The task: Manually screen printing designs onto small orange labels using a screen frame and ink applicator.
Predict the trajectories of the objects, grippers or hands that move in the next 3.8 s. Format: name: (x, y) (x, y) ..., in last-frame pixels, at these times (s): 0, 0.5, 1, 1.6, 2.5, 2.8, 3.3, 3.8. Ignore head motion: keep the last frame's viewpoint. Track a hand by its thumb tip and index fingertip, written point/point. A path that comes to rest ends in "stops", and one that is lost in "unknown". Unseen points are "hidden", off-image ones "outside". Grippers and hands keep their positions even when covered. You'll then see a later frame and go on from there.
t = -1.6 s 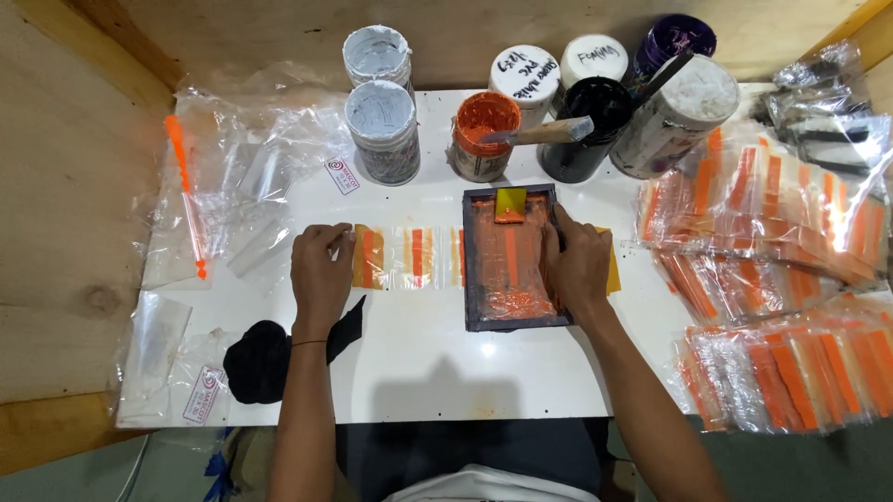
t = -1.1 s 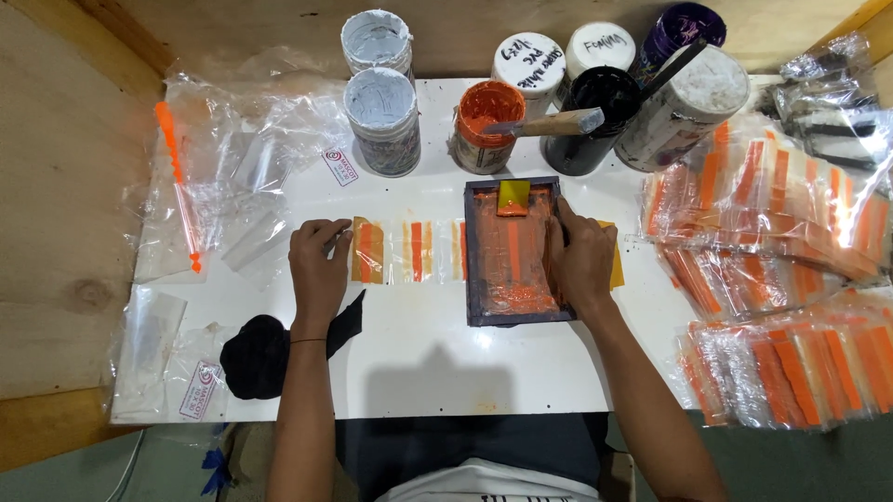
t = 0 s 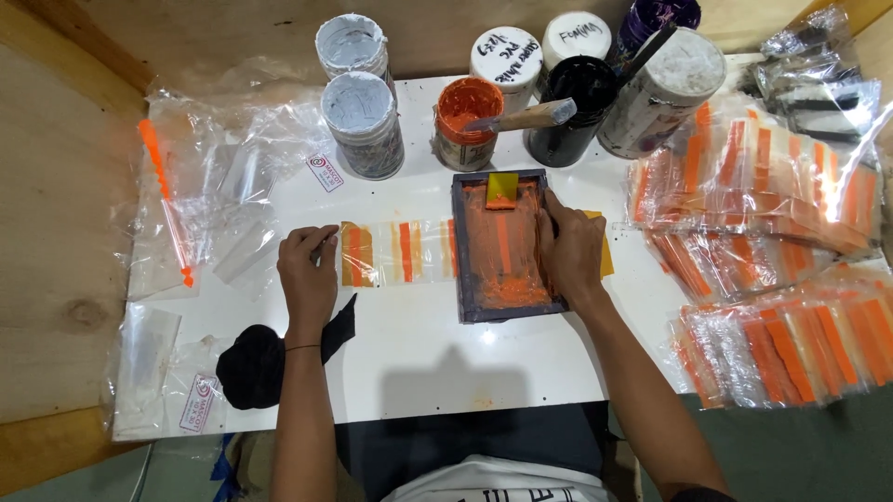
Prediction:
dark screen printing frame with orange ink: (508, 245) (508, 246) (509, 246) (510, 245) (478, 345) stops
right hand: (541, 212)/(545, 191) (542, 212)/(545, 191) (542, 211)/(546, 190) (543, 211)/(548, 192) (445, 300)/(429, 284) (438, 310)/(423, 296) (524, 208)/(518, 189) (521, 208)/(515, 202)

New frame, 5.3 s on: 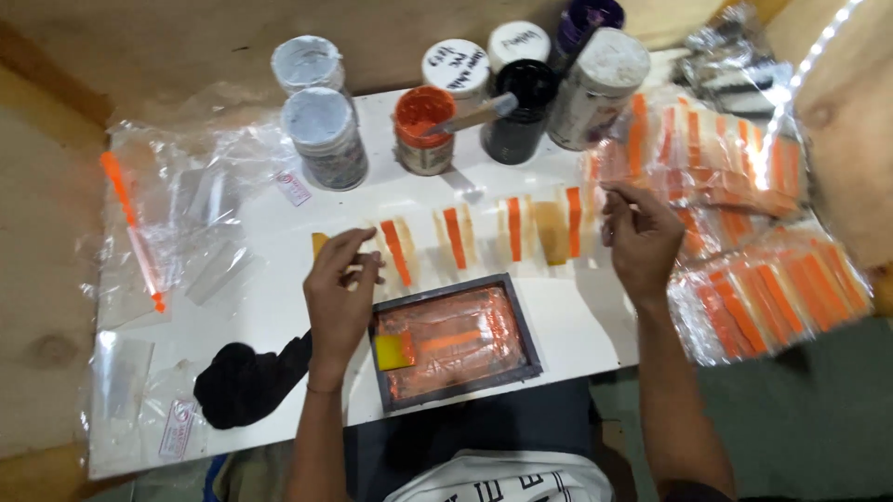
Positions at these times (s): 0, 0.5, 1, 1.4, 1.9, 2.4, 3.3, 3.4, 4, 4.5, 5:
clear plastic strip with four orange stripes: (486, 234) (718, 299) (839, 307) (831, 304) (820, 299) (790, 302) (759, 301) (760, 298) hidden hidden hidden
left hand: (372, 253)/(374, 229) (593, 318)/(595, 289) (716, 346)/(710, 314) (724, 342)/(719, 307) (722, 340)/(717, 308) (710, 340)/(705, 306) (693, 342)/(686, 309) (685, 340)/(679, 307) (617, 314)/(632, 290) (319, 211)/(321, 195) (249, 235)/(247, 221)
right hand: (612, 194)/(604, 186) (863, 250)/(858, 241) outside outside outside outside/(892, 246) (833, 264)/(846, 273) (840, 264)/(851, 271) (669, 235)/(664, 220) (371, 225)/(364, 214) (273, 240)/(267, 232)

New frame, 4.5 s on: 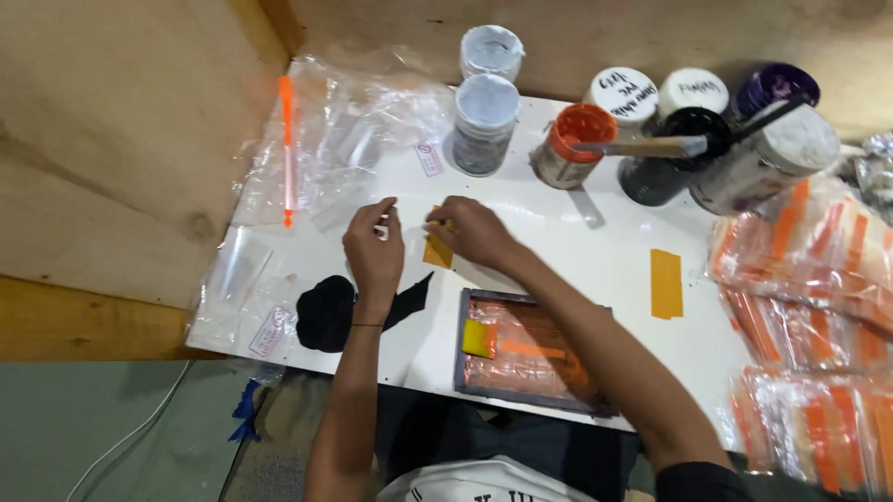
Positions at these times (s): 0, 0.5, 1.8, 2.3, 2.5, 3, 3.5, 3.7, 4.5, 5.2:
blank clear plastic strip: hidden (337, 250) (329, 260) (334, 246) (319, 240) (341, 214) (356, 218) (353, 219) (338, 235) (469, 242)
left hand: (390, 215)/(393, 200) (323, 233)/(323, 219) (289, 274)/(303, 257) (324, 255)/(325, 252) (323, 253)/(313, 246) (309, 260)/(308, 257) (290, 262)/(289, 259) (286, 266)/(281, 261) (243, 270)/(221, 275) (370, 250)/(372, 232)
right hand: (432, 232)/(426, 221) (340, 239)/(335, 231) (350, 246)/(340, 241) (337, 229)/(332, 223) (325, 216)/(309, 212) (367, 154)/(355, 151) (413, 145)/(404, 136) (419, 145)/(410, 136) (413, 163)/(406, 161) (548, 202)/(538, 185)

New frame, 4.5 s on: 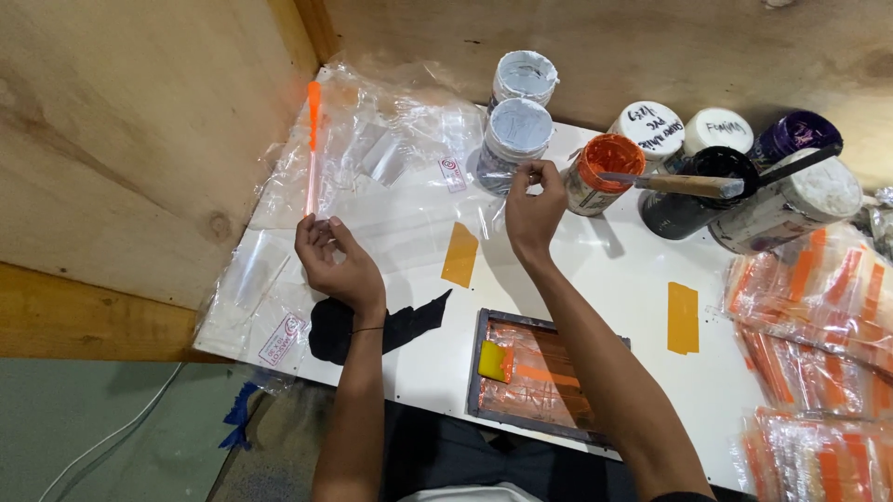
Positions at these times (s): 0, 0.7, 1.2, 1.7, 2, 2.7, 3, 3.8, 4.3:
blank clear plastic strip: (421, 216) (545, 267) (557, 286) (560, 291) (575, 295) (575, 295) (569, 294) (561, 296) (579, 298)
black cloth wad: (338, 330) (338, 330) (338, 330) (338, 330) (338, 330) (390, 246) (453, 213) (637, 261) (467, 233)
left hand: (331, 221)/(310, 219) (455, 244)/(463, 227) (490, 260)/(495, 243) (494, 271)/(497, 263) (434, 258)/(442, 248) (443, 286)/(452, 281) (489, 289)/(501, 280) stops
right hand: (526, 174)/(520, 169) (650, 260)/(645, 238) (656, 293)/(654, 278) (660, 313)/(681, 278) (530, 292)/(530, 264) (407, 243)/(381, 231) (480, 220)/(464, 219) (653, 273)/(636, 258) (485, 244)/(466, 239)

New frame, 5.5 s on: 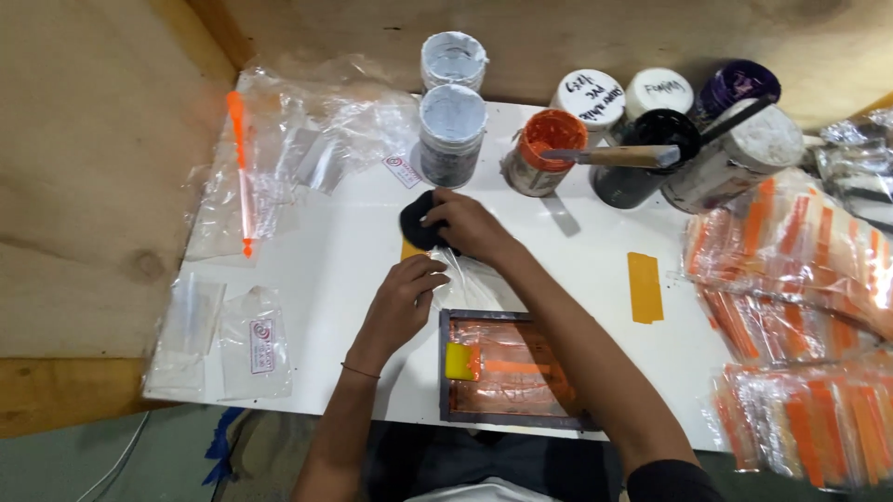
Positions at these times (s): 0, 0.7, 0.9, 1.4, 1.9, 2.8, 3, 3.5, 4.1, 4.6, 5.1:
dark screen printing frame with orange ink: (518, 370) (518, 370) (518, 370) (518, 370) (518, 370) (518, 370) (518, 370) (518, 370) (518, 370) (522, 365) (551, 287)
blank clear plastic strip: (481, 283) (474, 262) (475, 287) (511, 260) (529, 264) (535, 269) (537, 272) (539, 272) (538, 273) (548, 272) (469, 270)
black cloth wad: (423, 223) (331, 301) (335, 292) stops
left hand: (432, 285)/(449, 281) (428, 281)/(420, 301) (434, 284)/(441, 280) (436, 279)/(443, 265) (437, 268)/(450, 254) (442, 275)/(450, 260) (440, 274)/(449, 259) (436, 273)/(445, 259) (437, 273)/(445, 259) (439, 272)/(445, 261) (430, 262)/(438, 252)
right hand: (438, 231)/(424, 226) (340, 288)/(312, 298) (421, 236)/(397, 224) (595, 274)/(594, 259) (609, 270)/(615, 268) (610, 285)/(615, 269) (617, 283)/(622, 265) (615, 284)/(622, 266) (618, 285)/(625, 265) (520, 325)/(516, 309) (588, 263)/(594, 251)

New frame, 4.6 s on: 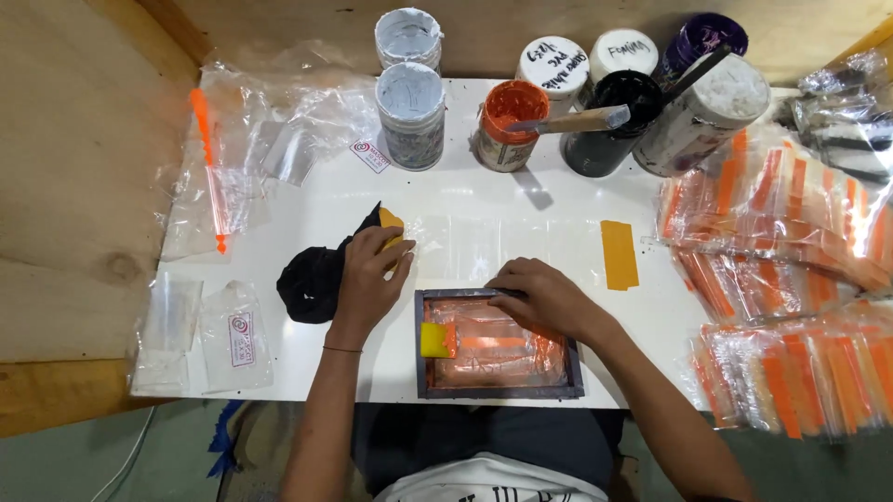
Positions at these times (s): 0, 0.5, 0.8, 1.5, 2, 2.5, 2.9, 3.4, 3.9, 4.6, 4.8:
dark screen printing frame with orange ink: (498, 343) (523, 263) (481, 245) (430, 251) stops
small yellow squeegee: (438, 340) (438, 340) (438, 340) (438, 340) (438, 340) (438, 340) (438, 340) (430, 197) (436, 204) (434, 260) (435, 283)
blank clear plastic strip: (500, 247) (407, 253) (385, 262) (477, 255) stops
left hand: (409, 256)/(414, 245) (399, 247)/(406, 236) (395, 244)/(401, 231) (383, 244)/(386, 226) (381, 243)/(383, 224) (376, 238)/(376, 223) (348, 236)/(352, 222) (386, 247)/(386, 224) stops
right hand: (491, 303)/(487, 288) (556, 237)/(563, 224) (518, 232)/(529, 228) (466, 254)/(483, 244) (465, 255)/(481, 242) (469, 250)/(480, 241) (483, 244)/(483, 229) (448, 199)/(436, 185) (438, 210)/(432, 194) (432, 275)/(427, 270) (443, 295)/(433, 289)

